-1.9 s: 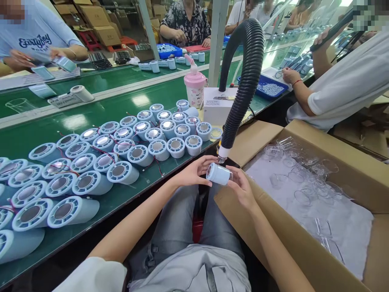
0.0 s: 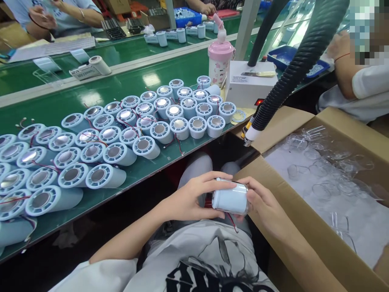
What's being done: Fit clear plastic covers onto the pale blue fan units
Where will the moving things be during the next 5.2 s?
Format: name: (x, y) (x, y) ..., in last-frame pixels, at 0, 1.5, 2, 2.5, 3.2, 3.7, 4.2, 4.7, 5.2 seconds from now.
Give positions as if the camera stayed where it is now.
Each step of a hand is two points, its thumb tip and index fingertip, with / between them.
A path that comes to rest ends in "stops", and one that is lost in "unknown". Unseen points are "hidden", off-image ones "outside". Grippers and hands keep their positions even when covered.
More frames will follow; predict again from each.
pale blue fan unit: (230, 198) hidden (124, 89) stops
clear plastic cover: (234, 199) hidden (128, 92) stops
pale blue fan unit: hidden hidden (121, 181) (169, 200) (204, 198) (211, 190) (214, 186) (217, 191) (219, 193)
clear plastic cover: hidden hidden hidden hidden (224, 179) (219, 189) (221, 186) (223, 191) (224, 193)

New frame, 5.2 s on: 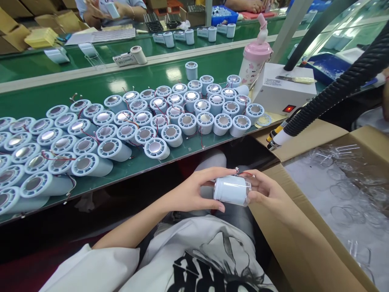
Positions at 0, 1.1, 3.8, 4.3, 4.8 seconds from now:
pale blue fan unit: (230, 190) (231, 191) (180, 61) stops
clear plastic cover: (236, 191) (236, 192) (181, 65) stops
pale blue fan unit: (157, 149) (157, 149) (157, 149) (155, 154) (174, 172)
right hand: (244, 192)/(239, 179) (242, 175)/(231, 200) unknown

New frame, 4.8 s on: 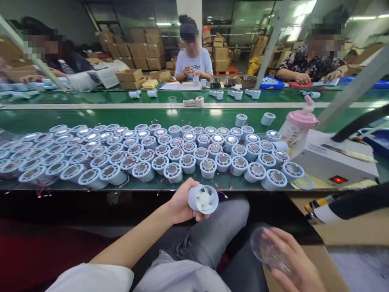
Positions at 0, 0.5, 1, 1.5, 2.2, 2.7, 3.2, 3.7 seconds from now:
pale blue fan unit: (203, 199) (238, 225) (243, 230) (251, 232) (253, 241) (255, 241) (255, 241) (258, 244)
clear plastic cover: (269, 248) (262, 233) (257, 235) (261, 234) (263, 245) (264, 244) (264, 245) (267, 248)
left hand: (200, 178)/(211, 202) (247, 229)/(250, 231) (245, 260)/(255, 225) (250, 254)/(262, 220) (246, 269)/(265, 224) (245, 270)/(266, 226) (244, 268)/(266, 226) (244, 269)/(272, 236)
right hand: (273, 256)/(263, 230) (253, 244)/(252, 245) (262, 242)/(259, 254) (273, 242)/(268, 240) (270, 260)/(266, 237) (276, 245)/(266, 235) (275, 231)/(263, 239) (268, 228)/(256, 258)

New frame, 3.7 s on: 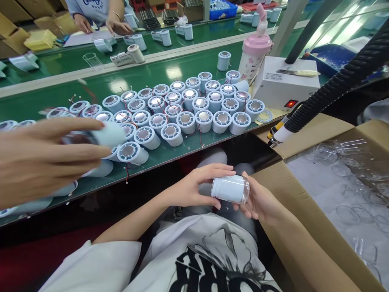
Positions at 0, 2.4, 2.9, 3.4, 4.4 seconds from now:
pale blue fan unit: (229, 188) hidden (211, 60) stops
clear plastic cover: (234, 190) hidden (211, 63) stops
pale blue fan unit: hidden hidden (148, 153) (178, 178) (226, 182)

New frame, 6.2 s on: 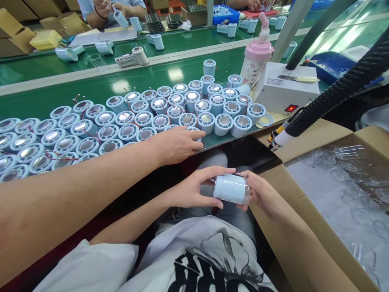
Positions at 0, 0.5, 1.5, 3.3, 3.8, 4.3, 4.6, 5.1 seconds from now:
pale blue fan unit: (230, 189) (266, 159) (254, 181) (191, 40) (189, 62) stops
clear plastic cover: (235, 190) (267, 165) (257, 185) (192, 45) (190, 67) stops
pale blue fan unit: (194, 136) (194, 136) (194, 136) (194, 136) (194, 136) (195, 146) (221, 190) (235, 182)
clear plastic cover: hidden hidden hidden hidden hidden (302, 182) (243, 170) (245, 185)
left hand: (227, 212)/(236, 171) (269, 157)/(270, 145) (242, 202)/(260, 167) (203, 43)/(190, 41) (201, 93)/(185, 109) (204, 147)/(195, 136) (231, 176)/(233, 180) (243, 203)/(244, 171)
right hand: (244, 178)/(237, 180) (279, 163)/(263, 164) (271, 171)/(253, 189) (333, 158)/(324, 160) unknown

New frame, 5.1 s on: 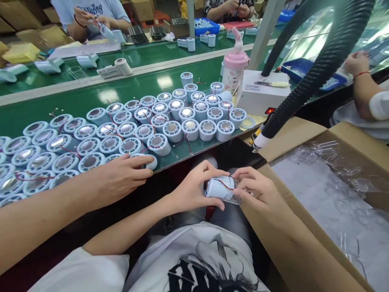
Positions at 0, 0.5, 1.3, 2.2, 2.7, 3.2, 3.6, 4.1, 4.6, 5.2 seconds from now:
pale blue fan unit: (220, 188) (223, 189) (224, 195) (231, 191) (230, 172) (229, 177) (220, 177) (216, 189) (224, 194) (230, 192)
clear plastic cover: hidden hidden hidden hidden hidden hidden hidden (235, 185) (232, 196) (236, 194)
left hand: (229, 209)/(229, 176) (224, 205)/(227, 172) (220, 221)/(230, 177) (226, 205)/(237, 176) (232, 161)/(236, 167) (233, 162)/(237, 165) (222, 166)/(224, 173) (225, 192)/(228, 184) (227, 215)/(236, 183) (229, 213)/(236, 176)
right hand: (236, 188)/(237, 200) (234, 207)/(230, 186) (238, 201)/(233, 184) (246, 181)/(239, 189) unknown

